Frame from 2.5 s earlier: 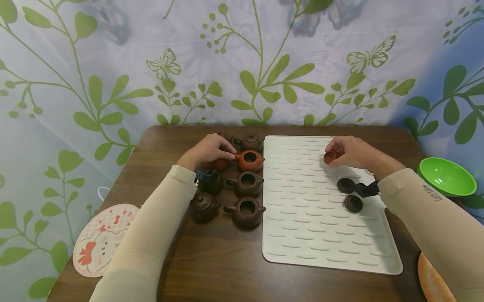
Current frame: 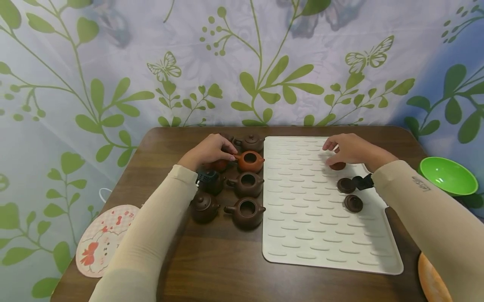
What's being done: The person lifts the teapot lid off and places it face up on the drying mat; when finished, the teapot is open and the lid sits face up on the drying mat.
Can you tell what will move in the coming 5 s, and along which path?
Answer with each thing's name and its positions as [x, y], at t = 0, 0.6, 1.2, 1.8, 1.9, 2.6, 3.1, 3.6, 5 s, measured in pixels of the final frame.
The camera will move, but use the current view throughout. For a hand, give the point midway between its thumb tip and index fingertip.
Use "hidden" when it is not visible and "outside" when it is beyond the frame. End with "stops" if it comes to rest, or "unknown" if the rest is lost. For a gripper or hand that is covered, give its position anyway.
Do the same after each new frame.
left hand: [239, 157] [240, 149] [244, 135] [242, 139] stops
right hand: [329, 157] [307, 152] [287, 143] [259, 136] [255, 135] stops

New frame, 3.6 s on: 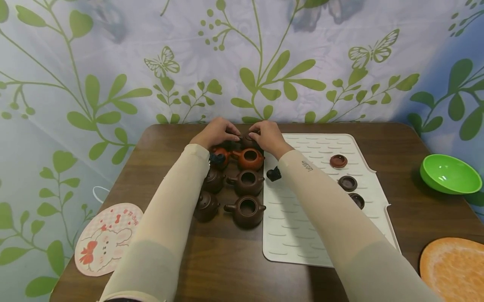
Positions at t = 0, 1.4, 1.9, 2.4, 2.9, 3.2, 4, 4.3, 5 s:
dark brown clay teapot lid: [249, 137] [251, 134] [259, 133] [267, 131] [289, 130] [307, 132] [324, 139] [324, 142] [327, 146]
right hand: [252, 132] [254, 129] [260, 126] [266, 131] [287, 131] [303, 133] [323, 141] [324, 143] [327, 141]

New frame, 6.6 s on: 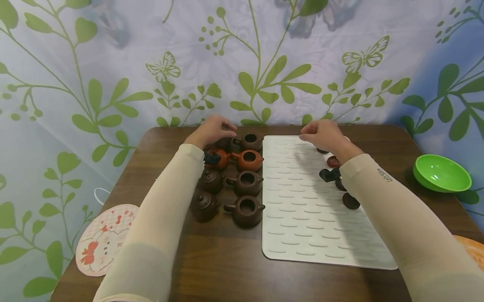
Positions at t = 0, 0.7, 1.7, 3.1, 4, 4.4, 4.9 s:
dark brown clay teapot lid: [201, 200] [201, 200] [201, 200] [200, 202] [201, 197] [207, 188] [247, 176]
left hand: [239, 134] [216, 145] [195, 195] [193, 198] stops
right hand: [304, 135] [253, 153] [201, 200] [199, 201] [199, 194] [206, 183] [235, 172]

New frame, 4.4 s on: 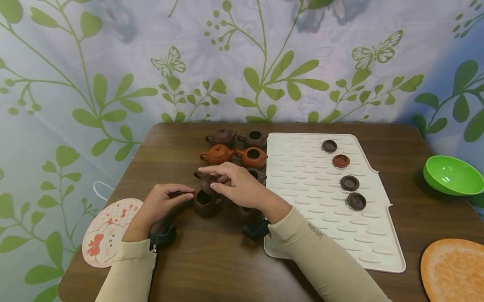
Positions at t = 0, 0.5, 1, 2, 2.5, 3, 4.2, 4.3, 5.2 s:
dark brown clay teapot lid: [209, 184] [250, 173] [287, 149] [312, 187] [312, 185] [316, 182] stops
left hand: [196, 195] [196, 195] [197, 195] [196, 195] [196, 195] [196, 194] [195, 189] [194, 186] [202, 171]
right hand: [208, 179] [237, 169] [286, 151] [317, 191] [318, 189] [307, 184] [256, 171] [249, 170] [213, 168]

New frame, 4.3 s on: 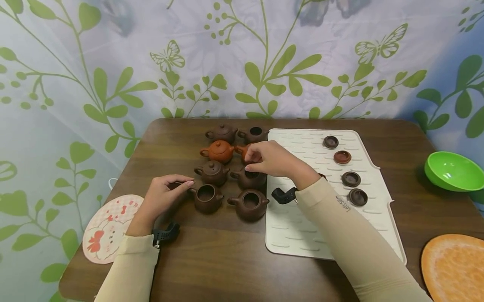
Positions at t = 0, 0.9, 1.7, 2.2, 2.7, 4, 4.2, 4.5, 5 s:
dark brown clay teapot lid: [212, 168] [212, 168] [210, 168] [209, 168] [211, 167] [246, 162] [251, 162] [263, 159] [285, 150]
left hand: [195, 183] [203, 168] stops
right hand: [250, 167] [214, 165] [213, 166] [211, 166] [214, 166] [246, 158] [250, 159] [259, 158] [283, 150]

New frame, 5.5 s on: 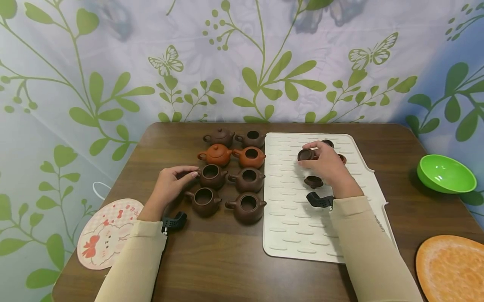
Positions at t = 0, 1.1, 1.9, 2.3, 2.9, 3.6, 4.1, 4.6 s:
left hand: [201, 172] [201, 171] [201, 171] [201, 171] [195, 159] [200, 151] [203, 152] [204, 154]
right hand: [305, 155] [306, 158] [313, 152] [315, 150] [295, 142] [233, 143] [219, 149] [216, 150]

